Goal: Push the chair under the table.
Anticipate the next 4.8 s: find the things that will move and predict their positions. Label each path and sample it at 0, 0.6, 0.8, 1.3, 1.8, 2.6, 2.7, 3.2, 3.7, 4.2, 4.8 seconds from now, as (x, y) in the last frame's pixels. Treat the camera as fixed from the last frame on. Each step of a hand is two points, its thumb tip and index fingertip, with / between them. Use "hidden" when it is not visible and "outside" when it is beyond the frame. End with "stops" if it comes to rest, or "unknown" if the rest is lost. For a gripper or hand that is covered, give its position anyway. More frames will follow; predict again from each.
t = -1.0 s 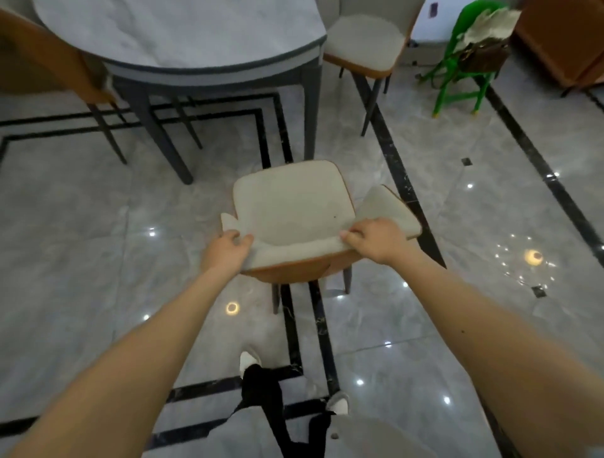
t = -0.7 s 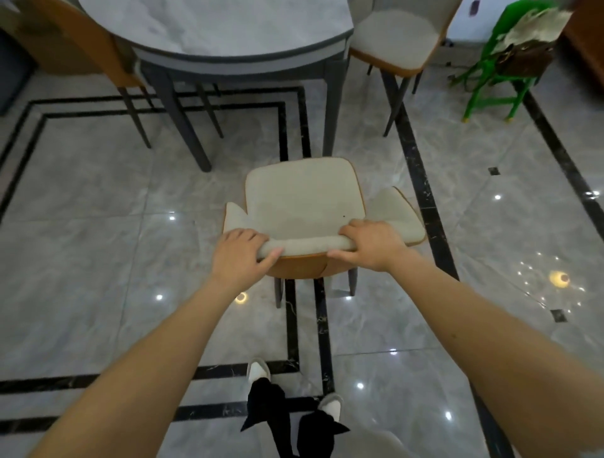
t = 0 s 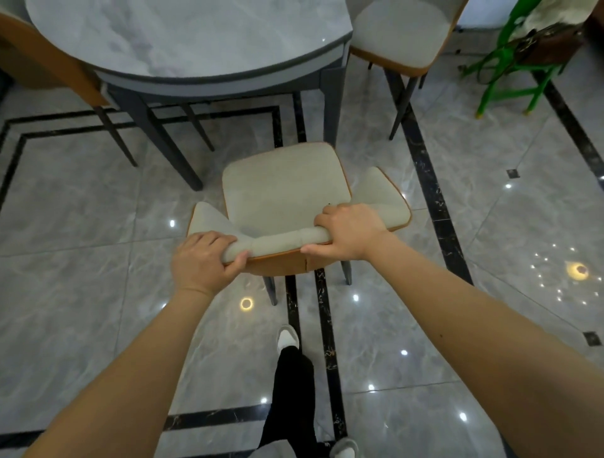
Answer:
grey and orange dining chair: (291, 219) (269, 147) (268, 133) (267, 134) (266, 124) (345, 90) stops
grey and orange dining chair: (404, 30) (404, 30) (404, 30) (404, 30) (404, 30) (404, 30) (404, 30) (404, 30) (404, 30) (399, 18) (423, 16)
left hand: (243, 247)/(229, 243) (217, 114)/(208, 121) (214, 88)/(206, 99) (216, 89)/(208, 96) (250, 56)/(242, 77) outside outside outside outside outside outside
right hand: (301, 247)/(320, 228) (261, 109)/(280, 108) (256, 80)/(274, 87) (257, 77)/(274, 82) (296, 56)/(293, 64) outside outside outside outside outside outside

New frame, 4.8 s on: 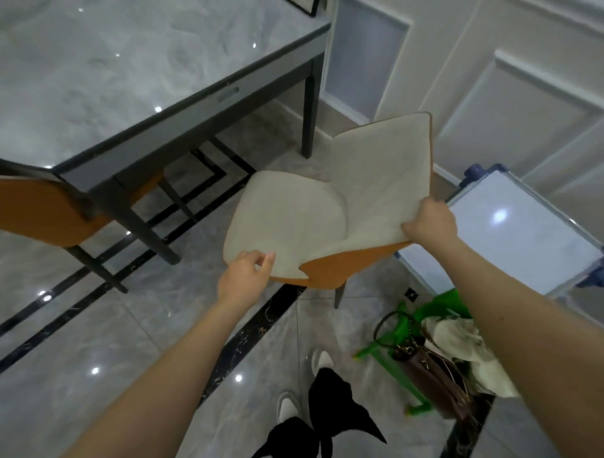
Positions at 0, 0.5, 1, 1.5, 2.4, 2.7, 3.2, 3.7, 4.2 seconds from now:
grey and orange dining chair: (335, 212) (286, 254) (275, 266) (275, 260) (256, 200) (254, 183) (256, 165) (262, 152) (257, 147)
left hand: (271, 251)/(268, 260) (258, 288)/(251, 296) (248, 350)/(225, 342) (232, 287)/(214, 298) (192, 175)/(172, 180) (199, 142)/(180, 148) (206, 109)/(193, 120) (223, 87)/(215, 101) (265, 65)/(249, 81)
right hand: (408, 225)/(422, 215) (287, 352)/(288, 325) (368, 325)/(361, 284) (325, 288)/(326, 250) (272, 178)/(289, 167) (274, 138)/(290, 130) (271, 96)/(278, 93) (283, 77)/(283, 81) (291, 74)/(289, 70)

